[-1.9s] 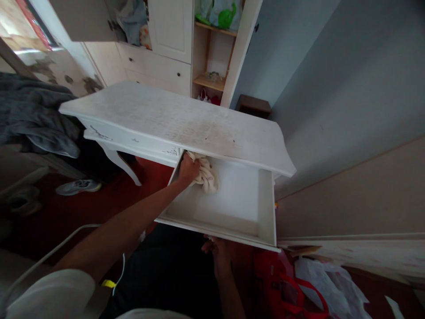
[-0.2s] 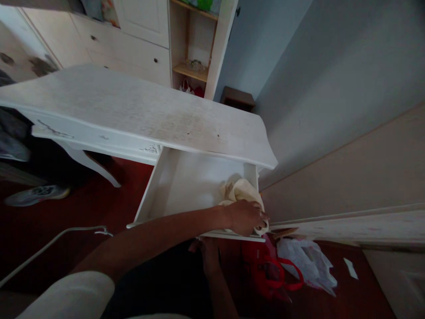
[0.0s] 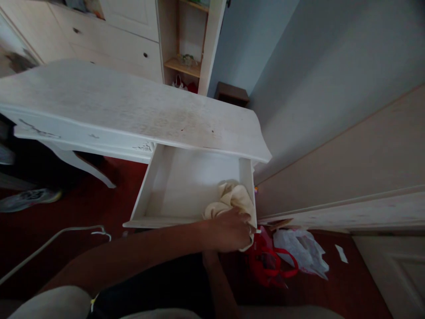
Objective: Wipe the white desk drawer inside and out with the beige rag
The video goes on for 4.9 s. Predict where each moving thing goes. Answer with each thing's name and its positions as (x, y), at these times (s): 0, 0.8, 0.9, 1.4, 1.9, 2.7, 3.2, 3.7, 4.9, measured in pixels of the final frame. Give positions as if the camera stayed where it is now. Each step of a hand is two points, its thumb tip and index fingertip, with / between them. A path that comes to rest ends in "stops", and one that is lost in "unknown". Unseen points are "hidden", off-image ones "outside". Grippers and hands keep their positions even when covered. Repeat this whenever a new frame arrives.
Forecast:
beige rag: hidden (168, 188) (170, 177) (160, 122) (191, 121) (188, 119) (187, 119) (186, 120) (164, 156)
white desk drawer: (196, 191) (202, 196) (201, 197) (198, 195) (198, 192) (198, 190) (196, 180) (194, 162) (198, 149)

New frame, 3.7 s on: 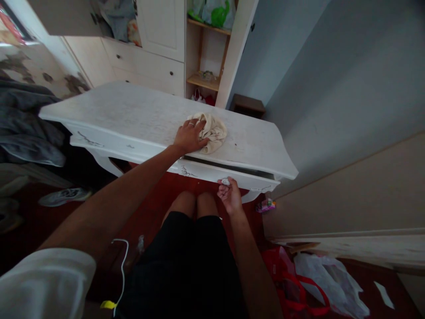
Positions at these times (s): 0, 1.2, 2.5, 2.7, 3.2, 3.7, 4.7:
beige rag: (212, 133) (189, 166) (257, 180) (231, 180) (189, 173) (252, 191) (148, 157)
white desk drawer: (224, 175) (228, 167) stops
left hand: (208, 140)/(205, 122) (192, 171)/(183, 166) (252, 170)/(260, 169) (222, 166)/(232, 168) (181, 171)/(176, 166) (253, 188)/(246, 181) (146, 158)/(130, 154)
right hand: (228, 177)/(223, 180) (290, 148)/(284, 150) (291, 147)/(288, 148) (292, 147)/(291, 149) (294, 149)/(293, 150) stops

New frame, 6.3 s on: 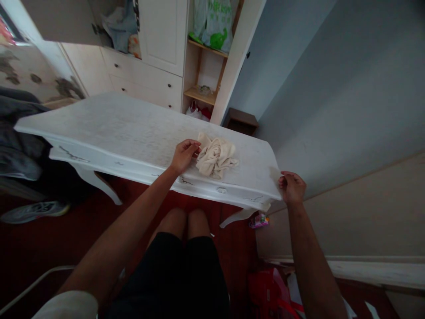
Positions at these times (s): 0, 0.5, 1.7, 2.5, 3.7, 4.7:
beige rag: (216, 157) (216, 157) (240, 157) (238, 157) (238, 157) (242, 160)
white desk drawer: (221, 191) (221, 191) (221, 191) (222, 190) (218, 211) (218, 228)
left hand: (199, 145)/(200, 146) (197, 144)/(198, 144) (187, 183)/(189, 180) (222, 189)/(230, 194) (222, 237)/(230, 249) (216, 274)/(222, 280)
right hand: (285, 173)/(283, 173) (270, 167)/(269, 168) (245, 162)/(250, 151) (243, 161)/(249, 150) (243, 160)/(250, 150) (248, 163)/(256, 155)

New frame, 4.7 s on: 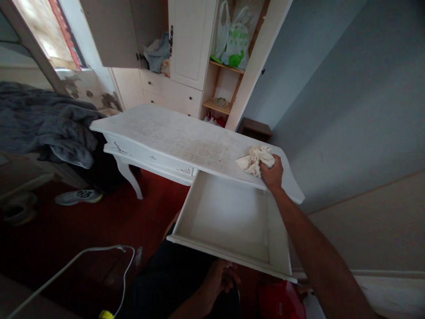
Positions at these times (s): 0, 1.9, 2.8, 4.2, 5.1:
beige rag: (256, 161) hidden (202, 215) (251, 224) (249, 210)
left hand: (229, 260)/(234, 268) (229, 260)/(233, 270) (228, 261)/(235, 270) (229, 264)/(232, 280) (228, 263)/(232, 275)

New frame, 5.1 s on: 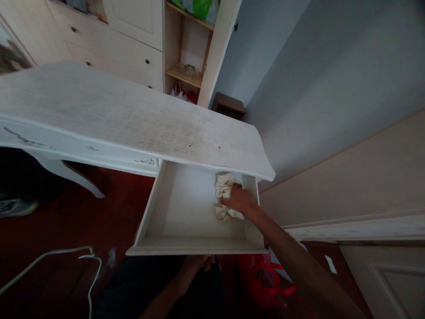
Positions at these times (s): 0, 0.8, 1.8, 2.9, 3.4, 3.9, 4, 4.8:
beige rag: (225, 195) (222, 193) (169, 225) (168, 195) (149, 235) (228, 238) (242, 236) (230, 196)
white desk drawer: (199, 211) (198, 211) (211, 209) (215, 212) (210, 209) (204, 206) (203, 208) (200, 210)
right hand: (221, 198)/(233, 188) (223, 181)/(231, 171) (162, 227)/(161, 215) (153, 178)/(153, 162) (131, 280)/(119, 258) (232, 265)/(224, 249) (246, 258)/(242, 244) (231, 188)/(228, 178)

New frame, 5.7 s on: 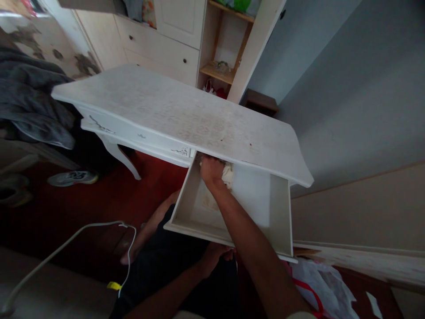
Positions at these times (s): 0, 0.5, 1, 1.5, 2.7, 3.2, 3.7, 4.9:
beige rag: (223, 179) (221, 190) (212, 199) (250, 217) (284, 183) (189, 218) (234, 240) (269, 153)
right hand: (206, 161)/(206, 161) (198, 186)/(196, 184) (187, 217)/(188, 220) (243, 228)/(231, 230) (295, 165)/(291, 153) (200, 222)/(194, 206) (226, 258)/(217, 243) (274, 142)/(275, 131)

